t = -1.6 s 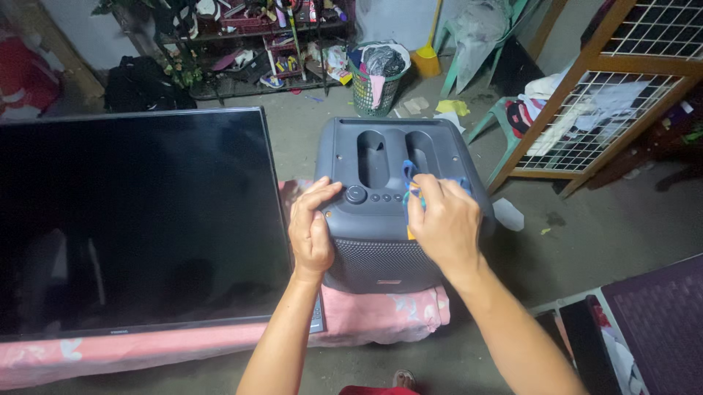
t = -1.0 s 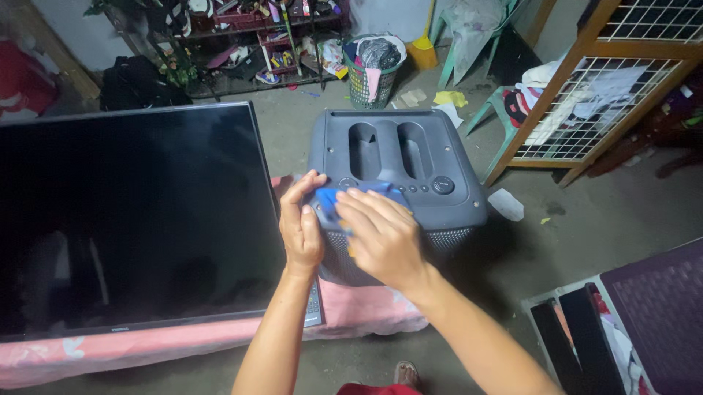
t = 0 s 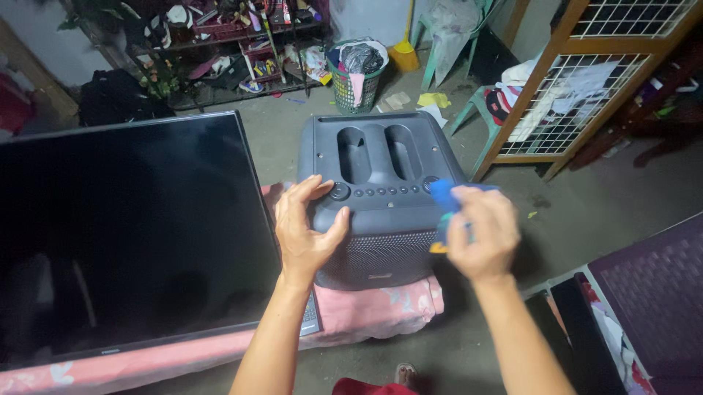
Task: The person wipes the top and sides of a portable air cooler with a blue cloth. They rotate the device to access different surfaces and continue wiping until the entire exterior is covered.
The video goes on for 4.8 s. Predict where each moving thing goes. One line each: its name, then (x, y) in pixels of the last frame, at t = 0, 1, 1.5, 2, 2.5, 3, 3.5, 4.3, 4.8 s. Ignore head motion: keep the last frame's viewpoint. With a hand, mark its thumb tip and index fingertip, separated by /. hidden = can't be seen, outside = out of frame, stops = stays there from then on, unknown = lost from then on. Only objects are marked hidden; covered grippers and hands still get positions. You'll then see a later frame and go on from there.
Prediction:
blue cloth with green and orange patches: (446, 206) (464, 195) (443, 199) (373, 208) (434, 214) (319, 215) (443, 205) (387, 195) (283, 275)
left hand: (345, 210)/(317, 177) (449, 229)/(428, 156) (423, 234)/(389, 171) (317, 219)/(324, 186) (303, 223)/(320, 195) (290, 238)/(309, 191) (293, 232)/(296, 189) (340, 242)/(260, 200) (329, 236)/(291, 195)
right hand: (464, 212)/(465, 196) (478, 200)/(481, 189) (452, 186)/(452, 180) (371, 232)/(372, 221) (437, 229)/(441, 218) (324, 240)/(329, 210) (437, 216)/(446, 207) (392, 206)/(398, 190) (313, 290)/(293, 273)

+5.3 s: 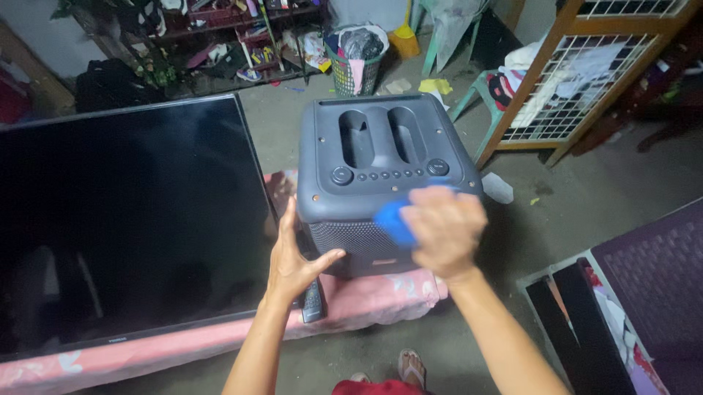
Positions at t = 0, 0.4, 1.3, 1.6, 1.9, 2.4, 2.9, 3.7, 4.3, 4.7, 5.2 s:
blue cloth with green and orange patches: (398, 219) (337, 229) (337, 266) (427, 209) (447, 223) (522, 119) (446, 99) (419, 71) (358, 72) (384, 31) (401, 58)
left hand: (341, 255)/(287, 199) (312, 254)/(295, 215) (300, 267)/(293, 222) (354, 254)/(352, 231) (406, 220)/(406, 201) (463, 148)/(451, 149) (464, 139)/(457, 140) (456, 126)/(423, 97) (420, 118)/(391, 89) (433, 103)/(397, 90) (427, 102)/(395, 84)
right hand: (416, 228)/(410, 208) (351, 244)/(343, 224) (343, 275)/(324, 261) (433, 234)/(435, 206) (452, 228)/(454, 202) (514, 143)/(507, 123) (454, 115)/(447, 90) (431, 75)/(412, 78) (375, 73)/(364, 76) (379, 26)/(373, 15) (402, 47)/(384, 48)

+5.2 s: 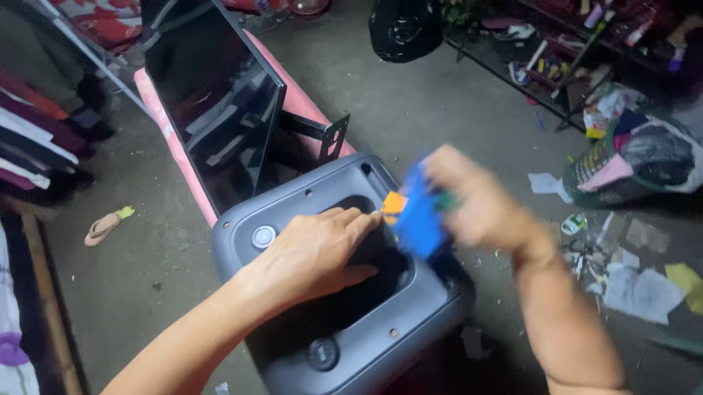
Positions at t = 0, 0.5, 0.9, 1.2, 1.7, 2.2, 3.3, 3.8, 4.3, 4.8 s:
blue cloth with green and orange patches: (416, 213) (449, 133) (391, 156) (406, 157) (394, 172) (477, 210) (400, 188) (468, 244) (409, 215) (409, 220)
left hand: (369, 276)/(374, 224) (414, 235)/(373, 210) (463, 238)/(387, 190) (447, 230)/(384, 190) (441, 267)/(402, 228) (420, 273)/(407, 266) (335, 294)/(314, 275) (336, 293)/(315, 273) (335, 293)/(326, 274) (408, 253)/(390, 222)
right hand: (435, 207)/(413, 185) (462, 112)/(445, 113) (395, 150)/(376, 135) (414, 140)/(404, 135) (401, 182)/(395, 166) (483, 206)/(482, 199) (426, 234)/(421, 219) (450, 228)/(440, 231) (453, 309)/(417, 257) (442, 265)/(418, 234)

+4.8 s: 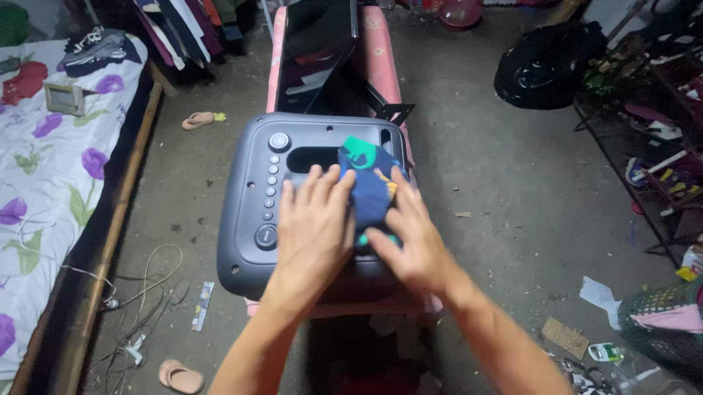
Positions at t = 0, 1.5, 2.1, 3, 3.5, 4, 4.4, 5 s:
blue cloth with green and orange patches: (370, 184) hidden hidden (426, 234) (411, 172) (420, 227) (429, 241) (420, 238)
left hand: (351, 206)/(349, 172) (391, 211)/(383, 178) (388, 210)/(380, 177) (390, 214)/(383, 181) (390, 213)/(383, 180) (391, 215)/(388, 180) stops
right hand: (377, 237)/(372, 201) (410, 162)/(401, 145) (406, 196)/(408, 177) (442, 201)/(442, 184) (417, 198)/(409, 182) (421, 202)/(412, 197) (430, 226)/(421, 224) (417, 243)/(413, 238)

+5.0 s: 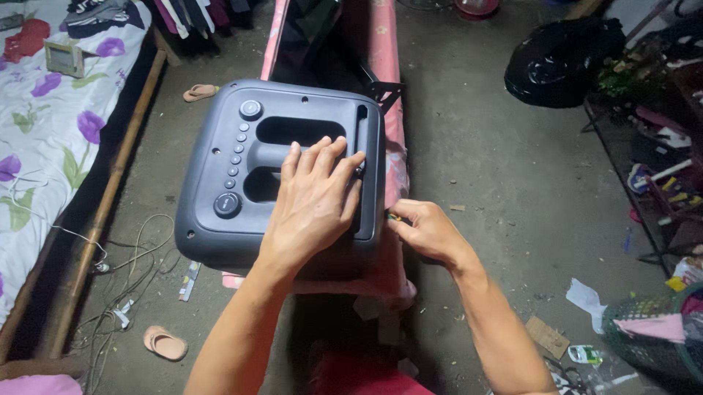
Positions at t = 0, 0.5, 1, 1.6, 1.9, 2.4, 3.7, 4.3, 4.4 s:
blue cloth with green and orange patches: (394, 218) (396, 223) (399, 222) (441, 255) (441, 259) hidden (402, 272) (439, 269) (439, 270)
right hand: (390, 223)/(388, 218) (392, 232)/(390, 220) (392, 229)/(391, 218) (437, 237)/(435, 224) (439, 240)/(436, 227) (423, 243)/(415, 224) (389, 207)/(384, 210) (432, 209)/(426, 211) (432, 210)/(426, 211)

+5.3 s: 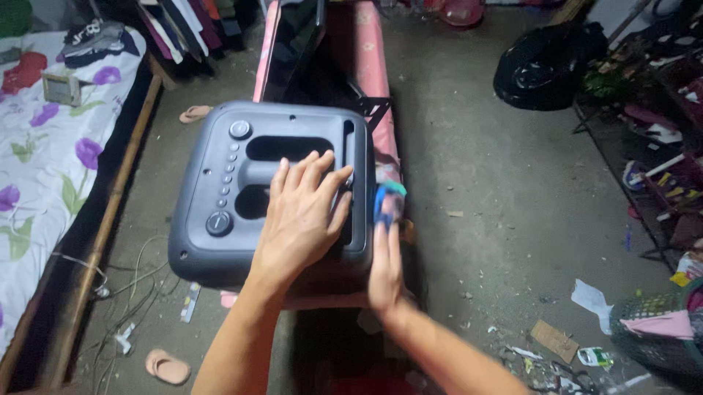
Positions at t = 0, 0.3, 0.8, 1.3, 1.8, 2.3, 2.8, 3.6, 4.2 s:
blue cloth with green and orange patches: (388, 204) (387, 203) (391, 240) (387, 160) (389, 181) (387, 177) (387, 271) (391, 207) (393, 252)
right hand: (385, 225)/(382, 203) (389, 215)/(379, 212) (391, 260)/(388, 244) (382, 197)/(380, 178) (408, 172)/(386, 166) (386, 203)/(389, 183) (388, 254)/(387, 241) (397, 202)/(390, 189) (394, 262)/(406, 238)

